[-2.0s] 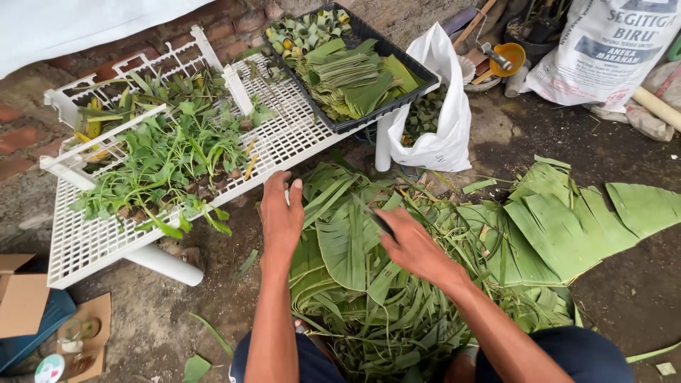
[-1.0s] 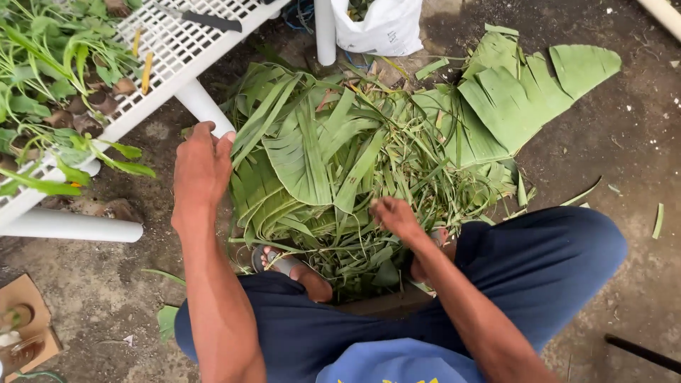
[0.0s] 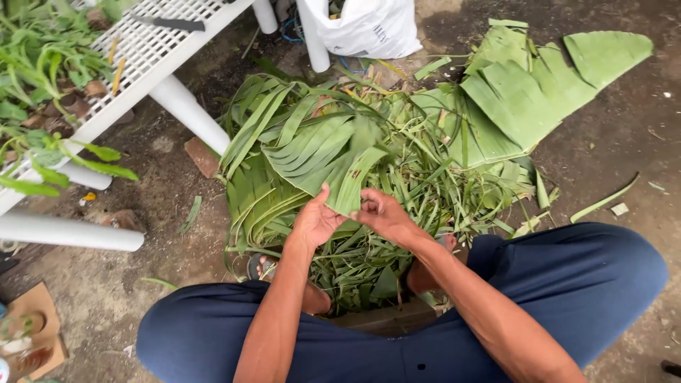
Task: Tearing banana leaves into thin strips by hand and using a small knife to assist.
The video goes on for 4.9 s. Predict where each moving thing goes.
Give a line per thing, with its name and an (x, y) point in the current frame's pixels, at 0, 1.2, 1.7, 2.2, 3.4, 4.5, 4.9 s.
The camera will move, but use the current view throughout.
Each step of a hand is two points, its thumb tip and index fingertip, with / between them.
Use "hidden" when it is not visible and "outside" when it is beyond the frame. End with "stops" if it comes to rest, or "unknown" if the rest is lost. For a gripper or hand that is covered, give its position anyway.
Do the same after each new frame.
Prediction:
split banana leaf section: (322, 157) (329, 149) (327, 149) (346, 148) (340, 155) stops
bunch of torn banana leaf strips: hidden hidden (432, 156) (412, 175) (395, 172) stops
left hand: (325, 184)/(339, 191) (343, 195)/(353, 192) (345, 198)/(346, 209) (387, 206)/(383, 210) (363, 201)/(356, 191) (366, 206)/(356, 198) (368, 206)/(360, 202)
right hand: (355, 214)/(354, 200) (367, 193)/(370, 191) (423, 159)/(426, 161) (393, 194)/(395, 195) (379, 200)/(384, 199) stops

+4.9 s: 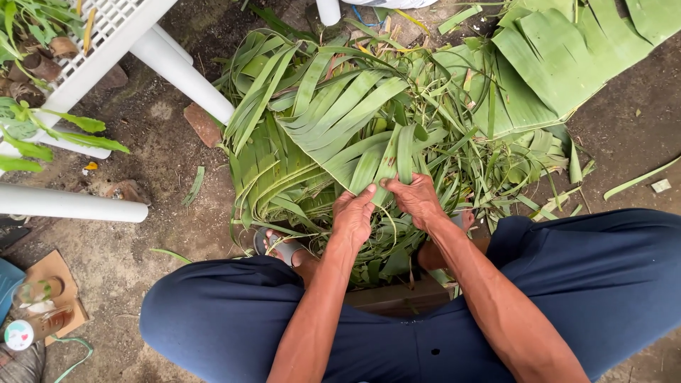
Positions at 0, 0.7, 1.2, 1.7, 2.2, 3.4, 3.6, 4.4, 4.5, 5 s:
bunch of torn banana leaf strips: (405, 156) (408, 155) (407, 155) (405, 156) (535, 108) (438, 157) (438, 156) (455, 160) (450, 156) (408, 163)
left hand: (373, 189)/(364, 184) (375, 188)/(366, 182) (376, 187)/(367, 182) (379, 187)/(369, 176) (364, 181)/(361, 174) (366, 165)/(370, 170) (381, 171)/(380, 179) (342, 177)/(346, 177) (345, 171)/(346, 170) (354, 171)/(354, 162)
right hand: (385, 184)/(392, 186) (387, 183)/(394, 185) (388, 183)/(392, 184) (386, 177)/(387, 187) (538, 93)/(543, 94) (404, 167)/(408, 172) (406, 165)/(411, 169) (446, 155)/(434, 154) (436, 159)/(421, 159) (382, 178)/(384, 183)

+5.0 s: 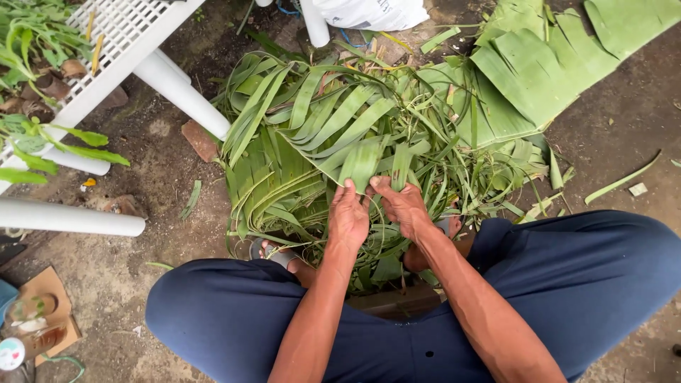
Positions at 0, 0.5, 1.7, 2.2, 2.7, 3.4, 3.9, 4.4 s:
split banana leaf section: (338, 136) (347, 136) (347, 151) (354, 150) (352, 149) (354, 147) (349, 143) (355, 143)
bunch of torn banana leaf strips: (401, 168) (404, 163) (421, 164) (428, 164) (415, 161) (434, 164) (443, 169) (434, 161)
left hand: (349, 178)/(350, 169) (355, 168)/(368, 176) (353, 196)/(344, 191) (357, 201)/(349, 196) (370, 204)/(355, 201) (373, 199)/(359, 197) (368, 193)/(355, 189) (374, 206)/(361, 199)
right hand: (377, 183)/(379, 188) (379, 189)/(386, 186) (389, 186)/(392, 190) (395, 182)/(397, 184) (389, 186)/(392, 185) (404, 182)/(407, 183) (415, 182)/(420, 186) (403, 171)/(404, 177)

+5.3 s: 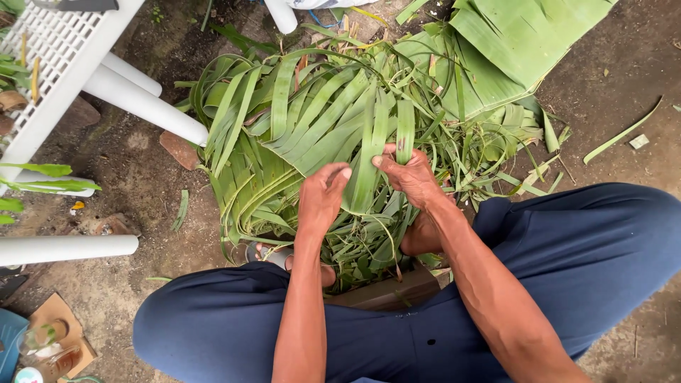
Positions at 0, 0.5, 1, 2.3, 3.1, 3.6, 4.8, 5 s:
split banana leaf section: (332, 133) (327, 133) (330, 131) (347, 142) (341, 135) (337, 137) (340, 137) (335, 138)
bunch of torn banana leaf strips: (404, 135) (400, 142) (408, 140) (435, 130) (409, 154) (433, 134) (409, 151) (409, 152)
left hand: (344, 178)/(347, 169) (364, 166)/(361, 155) (365, 161)/(363, 154) (349, 178)/(358, 201) (346, 179)/(353, 182) (348, 185)/(355, 188) (354, 172)/(355, 178) (341, 172)/(345, 171)
right hand: (376, 162)/(378, 151) (375, 173)/(376, 159) (377, 169)/(381, 155) (423, 129)/(423, 144) (377, 176)/(384, 178) (417, 146)/(422, 151) (375, 176)/(385, 180) (375, 172)/(383, 177)

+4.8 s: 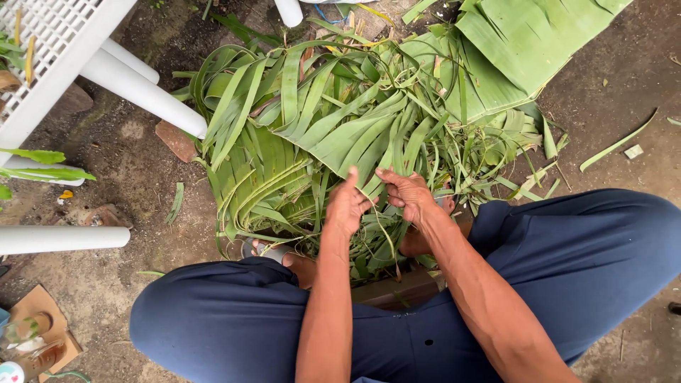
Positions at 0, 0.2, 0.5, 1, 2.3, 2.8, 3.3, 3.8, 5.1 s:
split banana leaf section: (346, 133) (340, 134) (340, 134) (332, 132) (341, 133) (322, 147) (328, 146) stops
bunch of torn banana leaf strips: (415, 149) (415, 150) (415, 147) (420, 135) (409, 146) (387, 131) (390, 144) (418, 159) (404, 155)
left hand: (359, 168)/(359, 175) (345, 168)/(350, 168) (337, 178)/(346, 177) (330, 176)/(342, 181) (335, 162)/(351, 164) (328, 200)/(323, 184) (352, 197)/(353, 193) (346, 197)/(345, 196) (358, 193)/(352, 187)
right hand: (380, 173)/(390, 177) (380, 169)/(387, 174) (383, 168)/(391, 172) (416, 136)/(419, 141) (380, 167)/(385, 167) (355, 158)/(364, 157) (362, 170)/(372, 174) (411, 159)/(393, 159) (377, 186)/(382, 183)

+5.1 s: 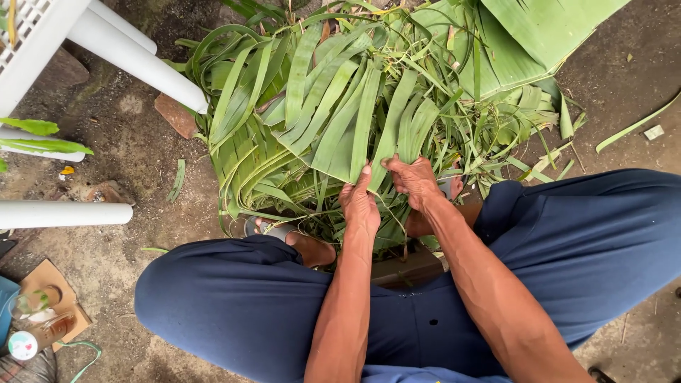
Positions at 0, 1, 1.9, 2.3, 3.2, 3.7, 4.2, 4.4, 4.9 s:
bunch of torn banana leaf strips: (416, 133) (413, 134) (508, 64) (509, 126) (431, 133) (436, 128) (425, 132) (412, 137) (412, 135)
left hand: (366, 172)/(360, 166) (369, 171)/(358, 166) (359, 171)/(356, 171) (361, 162)/(354, 163) (368, 160)/(374, 166) (349, 168)/(355, 169) (354, 169)/(356, 171) stops
right hand: (387, 165)/(391, 162) (383, 164)/(388, 166) (514, 44)/(511, 49) (474, 122)/(470, 126) (398, 141)/(408, 147) (423, 131)/(419, 129) (394, 141)/(389, 150) (376, 149)/(379, 166) (371, 156)/(380, 165)

